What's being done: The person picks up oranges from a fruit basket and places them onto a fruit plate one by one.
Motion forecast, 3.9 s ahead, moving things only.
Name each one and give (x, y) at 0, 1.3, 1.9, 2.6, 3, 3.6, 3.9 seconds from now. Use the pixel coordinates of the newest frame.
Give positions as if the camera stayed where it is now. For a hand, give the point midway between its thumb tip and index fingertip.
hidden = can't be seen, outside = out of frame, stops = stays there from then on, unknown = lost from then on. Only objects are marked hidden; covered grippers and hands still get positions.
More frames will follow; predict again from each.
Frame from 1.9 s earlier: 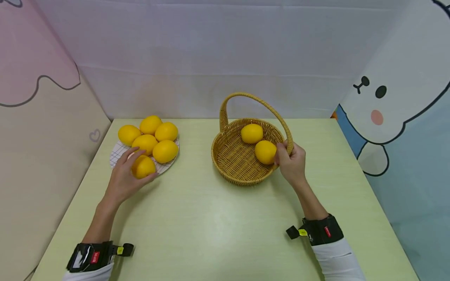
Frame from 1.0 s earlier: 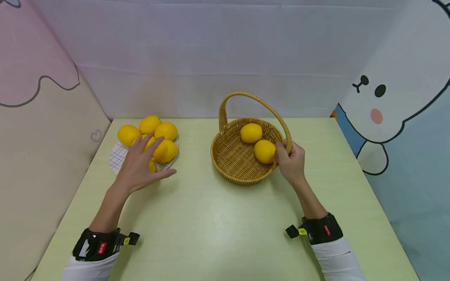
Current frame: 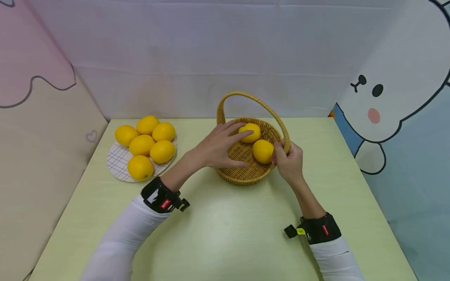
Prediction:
yellow lemon-like citrus fruit: (263, 151) (265, 154) (265, 154) (262, 153) (254, 146) (242, 145) (238, 149)
left hand: (248, 149) (271, 158) (273, 157) (267, 155) (259, 148) (247, 147) (243, 151)

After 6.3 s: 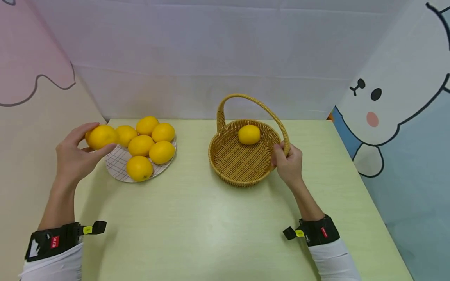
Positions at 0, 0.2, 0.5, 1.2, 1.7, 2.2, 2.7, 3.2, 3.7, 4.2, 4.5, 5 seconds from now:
yellow lemon-like citrus fruit: (102, 137) (101, 139) (107, 145) (114, 150) (116, 150) (116, 149) (112, 150) stops
left hand: (106, 134) (105, 135) (110, 141) (118, 147) (120, 147) (121, 146) (117, 140) (118, 134) (129, 135) (158, 134) (179, 133) (212, 138)

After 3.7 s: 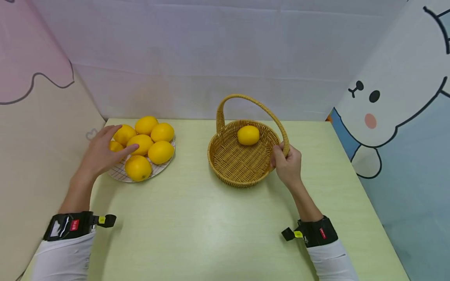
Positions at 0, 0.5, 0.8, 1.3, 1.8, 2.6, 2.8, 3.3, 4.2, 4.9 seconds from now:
left hand: (128, 135) (157, 134) (178, 133) (212, 138) (242, 142) (260, 133) (260, 133) (261, 137) (255, 136) (253, 138)

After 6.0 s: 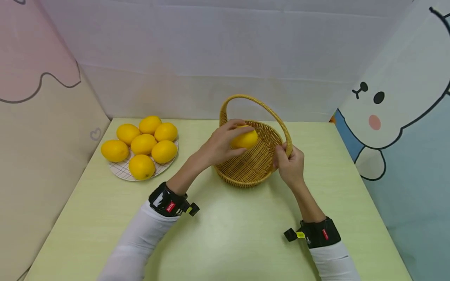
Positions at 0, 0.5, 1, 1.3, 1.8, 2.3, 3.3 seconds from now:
yellow lemon-like citrus fruit: (244, 137) (230, 140) (185, 138) (156, 140) (117, 148) (112, 155) (121, 162)
left hand: (249, 140) (234, 143) (190, 140) (161, 142) (124, 149) (118, 157) (128, 162)

